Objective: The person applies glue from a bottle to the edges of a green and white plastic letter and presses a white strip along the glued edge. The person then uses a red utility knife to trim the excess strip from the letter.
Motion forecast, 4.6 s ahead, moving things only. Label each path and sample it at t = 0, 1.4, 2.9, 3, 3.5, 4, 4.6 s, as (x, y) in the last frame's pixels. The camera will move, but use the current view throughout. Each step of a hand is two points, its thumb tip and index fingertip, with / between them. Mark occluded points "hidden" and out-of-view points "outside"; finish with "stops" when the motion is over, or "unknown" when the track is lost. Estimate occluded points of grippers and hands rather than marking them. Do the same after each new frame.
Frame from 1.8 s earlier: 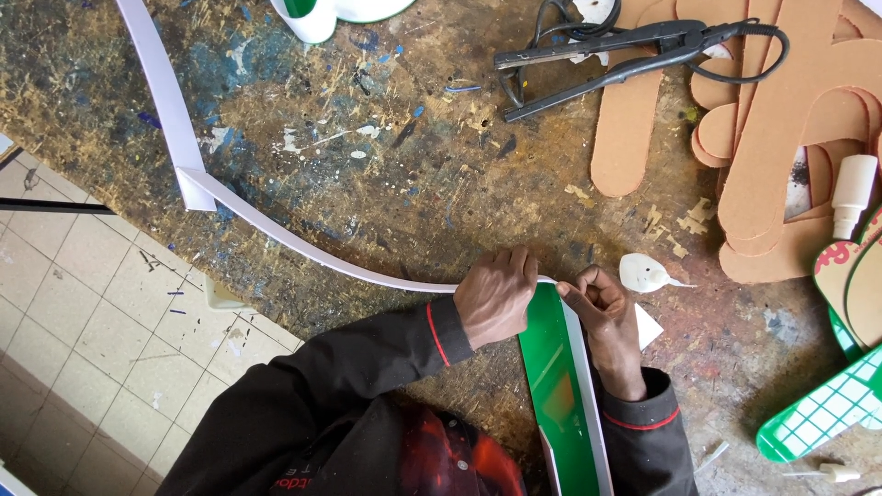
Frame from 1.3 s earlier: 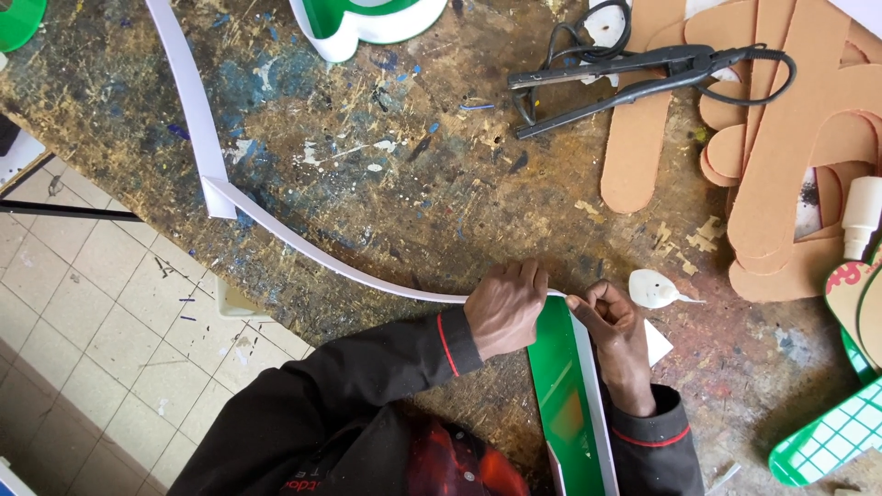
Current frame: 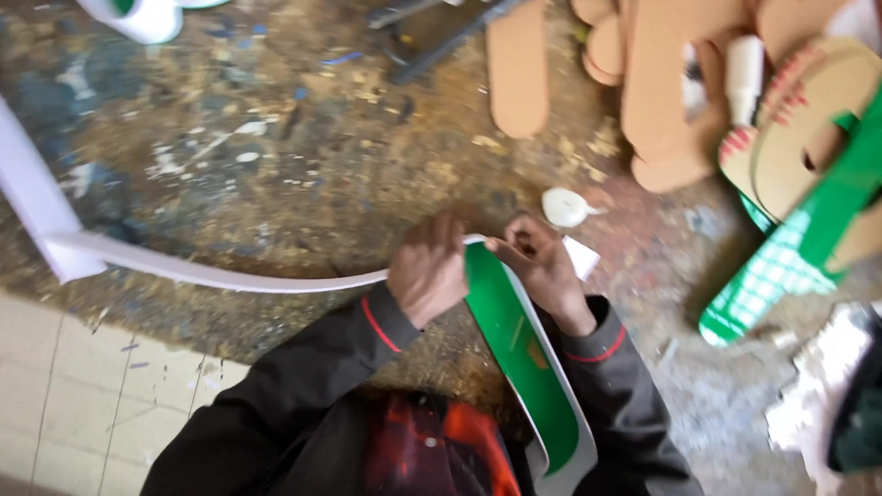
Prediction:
green and white plastic letter: (524, 355) (482, 318) (432, 322) (445, 318) (460, 296) stops
long white plastic strip: (255, 284) (265, 188) (366, 141) (380, 146) (399, 144) (372, 129) (345, 172)
left hand: (452, 259)/(456, 230) (498, 167)/(502, 154) (492, 239)/(512, 237) (494, 244)/(513, 238) (507, 250)/(510, 239) (478, 244)/(494, 224) (456, 233)/(457, 230)
right hand: (485, 242)/(505, 243) (506, 291)/(522, 274) (491, 298)/(519, 280) (496, 294)/(529, 271) (517, 275)/(519, 269) (537, 266)/(518, 271) (532, 268)/(518, 271)

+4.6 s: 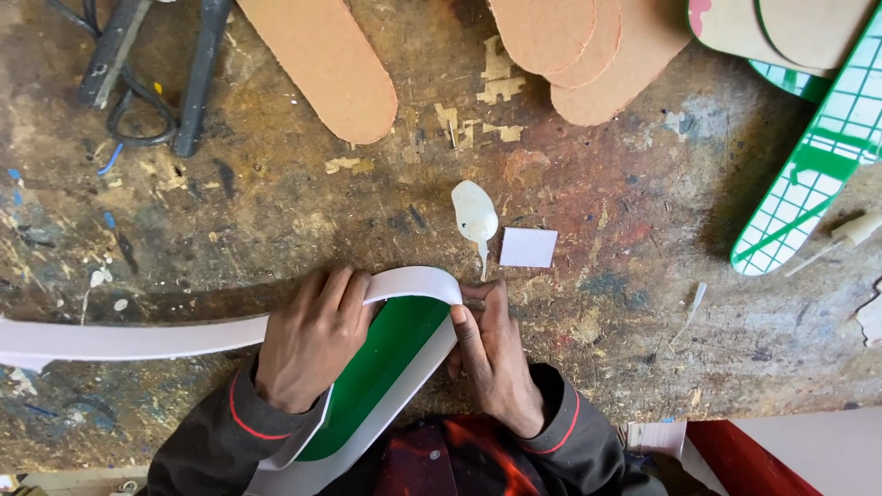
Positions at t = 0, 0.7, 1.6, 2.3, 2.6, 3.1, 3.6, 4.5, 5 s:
green and white plastic letter: (376, 382) (382, 381) (399, 367) (402, 366) (402, 367) (398, 366) (396, 368) (360, 424) (347, 430)
long white plastic strip: (158, 340) (187, 364) (189, 377) (194, 380) (193, 383) (194, 382) (183, 393) (191, 417) (188, 416)
white glue bottle with thin nozzle: (475, 214) (475, 214) (475, 214) (475, 214) (475, 214) (475, 214) (475, 214) (476, 216) (517, 430)
left hand: (363, 288)/(360, 288) (388, 290)/(384, 289) (399, 296)/(388, 293) (400, 292)/(388, 291) (395, 290)/(386, 293) (395, 287)/(384, 298) (388, 291)/(380, 305) (397, 294)/(382, 291) (379, 293)/(377, 299)
right hand: (456, 312)/(456, 298) (457, 308)/(461, 301) (453, 309)/(455, 296) (453, 310)/(456, 297) (453, 310)/(456, 298) (446, 307)/(443, 274) (442, 308)/(435, 273) (451, 236)/(484, 201) (481, 439)/(518, 418)

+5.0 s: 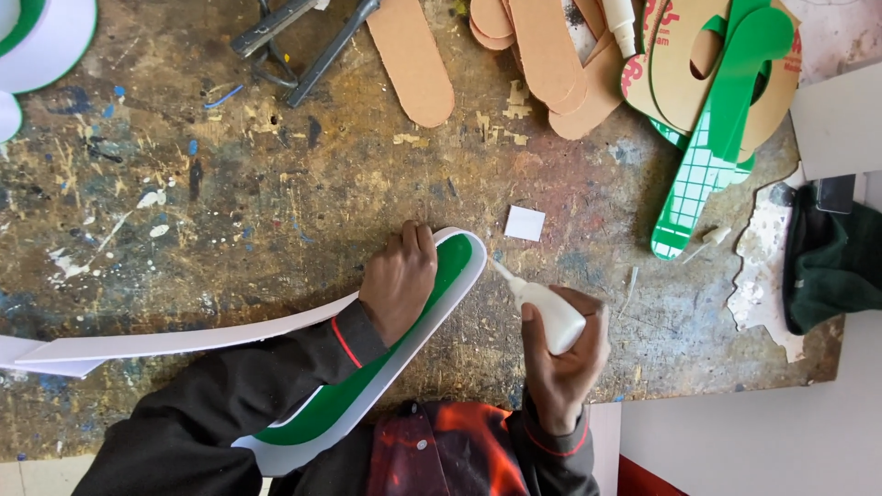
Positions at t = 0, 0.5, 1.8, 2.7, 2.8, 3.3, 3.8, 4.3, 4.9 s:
green and white plastic letter: (372, 369) (374, 371) (374, 371) (374, 369) (374, 370) (372, 372) (377, 368) (386, 363) (435, 301)
long white plastic strip: (220, 336) (218, 339) (225, 338) (225, 336) (225, 336) (229, 339) (228, 339) (231, 335) (250, 313)
white glue bottle with thin nozzle: (549, 314) (506, 293) (450, 303) (451, 303) (450, 304) (439, 298) (573, 264) (513, 168) (513, 168)
right hand: (530, 308)/(555, 294) (481, 293)/(488, 273) (444, 320)/(445, 285) (445, 317)/(447, 287) (443, 318)/(447, 288) (429, 305)/(444, 279) (564, 251)/(600, 240) (528, 181)/(551, 164) (479, 241)/(472, 236)

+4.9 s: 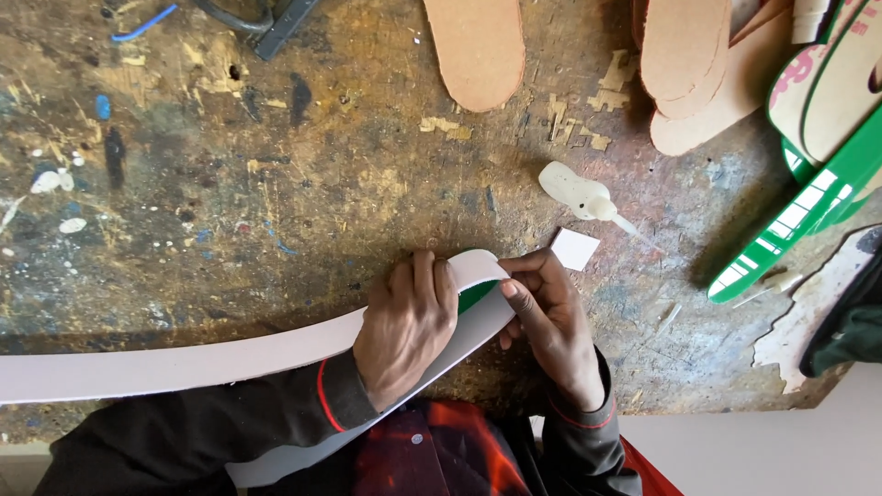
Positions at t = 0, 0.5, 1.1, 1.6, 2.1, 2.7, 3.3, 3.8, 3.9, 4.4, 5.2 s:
green and white plastic letter: (444, 351) (452, 338) (458, 330) (461, 331) (462, 326) (465, 325) (467, 323) (429, 381) (424, 389) (383, 411) (376, 412)
long white plastic strip: (207, 365) (212, 362) (229, 353) (236, 352) (231, 356) (233, 363) (235, 363) (221, 391) (224, 400) (197, 428) (185, 435)
white glue bottle with thin nozzle: (577, 192) (577, 192) (577, 192) (577, 192) (577, 192) (577, 192) (577, 192) (577, 192) (577, 192) (593, 274) (511, 341)
left hand: (438, 281)/(431, 277) (438, 267)/(436, 282) (434, 269)/(433, 284) (437, 263)/(434, 289) (432, 263)/(428, 292) (431, 266)/(433, 289) (431, 264)/(434, 293) (445, 273)/(428, 282) (444, 274)/(428, 282) (445, 270)/(428, 274) (434, 279)/(431, 270)
right hand: (512, 285)/(502, 266) (508, 282)/(504, 274) (508, 281)/(498, 260) (506, 276)/(493, 263) (504, 279)/(494, 265) (504, 280)/(494, 265) (505, 280)/(495, 266) (538, 275)/(506, 285) (578, 274)/(587, 251) (589, 319)/(605, 278) (505, 359)/(523, 346)

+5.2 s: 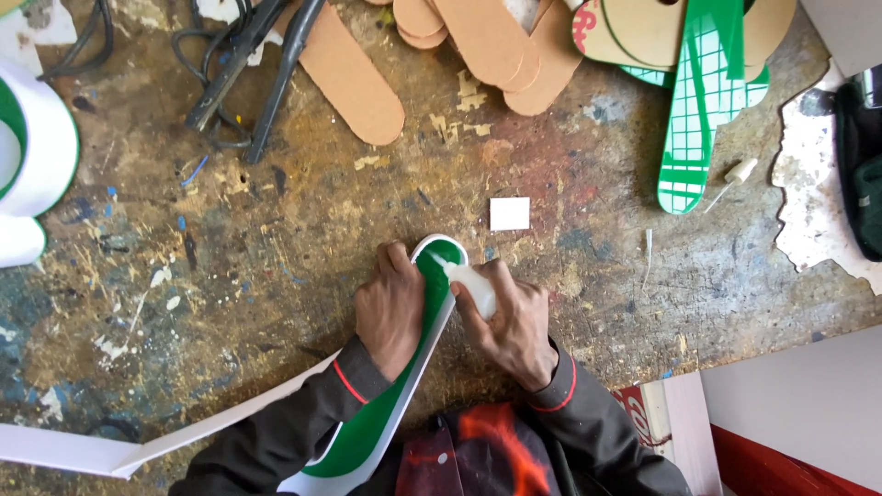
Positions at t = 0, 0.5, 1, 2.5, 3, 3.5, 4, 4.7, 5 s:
green and white plastic letter: (391, 390) (391, 390) (389, 385) (406, 387) (391, 396) (395, 390) (400, 359) (416, 319) (420, 304)
long white plastic strip: (241, 412) (242, 413) (239, 410) (257, 395) (248, 415) (247, 412) (248, 410) (257, 390) (257, 377)
white glue bottle with thin nozzle: (471, 288) (472, 288) (470, 295) (537, 153) stops
left hand: (405, 268)/(398, 260) (404, 270)/(397, 255) (401, 268)/(398, 253) (413, 259)/(408, 245) (397, 269)/(400, 260) (392, 275)/(396, 266) (387, 297)/(394, 286) (394, 289)/(393, 290) (394, 273)/(392, 277)
right hand: (456, 291)/(472, 281) (458, 289)/(471, 281) (457, 291)/(474, 285) (532, 222)/(544, 217) (429, 256)/(424, 244) (428, 248)/(428, 257) (420, 245)/(408, 251) (438, 243)/(433, 241) (433, 243)/(432, 240)

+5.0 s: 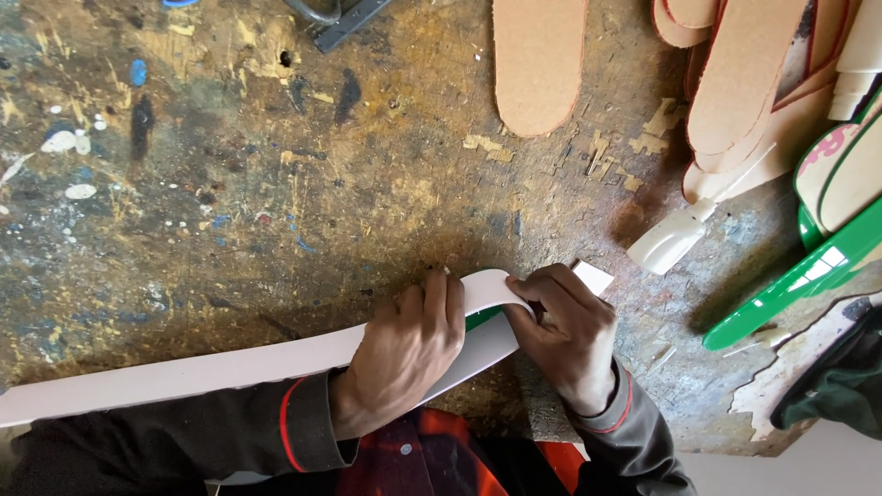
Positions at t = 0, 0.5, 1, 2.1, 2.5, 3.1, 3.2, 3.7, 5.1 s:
green and white plastic letter: (462, 358) (479, 344) (476, 344) (417, 412) (375, 432) (377, 415) (386, 412) (378, 404) (357, 359)
long white plastic strip: (214, 371) (244, 356) (238, 353) (197, 402) (192, 427) (428, 320) (435, 320) (446, 321) (285, 313)
left hand: (440, 292)/(434, 293) (442, 289)/(439, 308) (442, 291)/(439, 317) (435, 298)/(434, 302) (436, 294)/(435, 297) (397, 313)/(389, 309) (396, 312)/(389, 308) (412, 310)/(407, 297) (482, 319)/(489, 319)
right hand: (509, 289)/(514, 290) (513, 308)/(513, 275) (505, 306)/(508, 274) (509, 316)/(508, 302) (515, 309)/(506, 324) (511, 313)/(502, 312) (507, 339)/(510, 324) (545, 373)/(537, 314) (546, 382)/(540, 317)

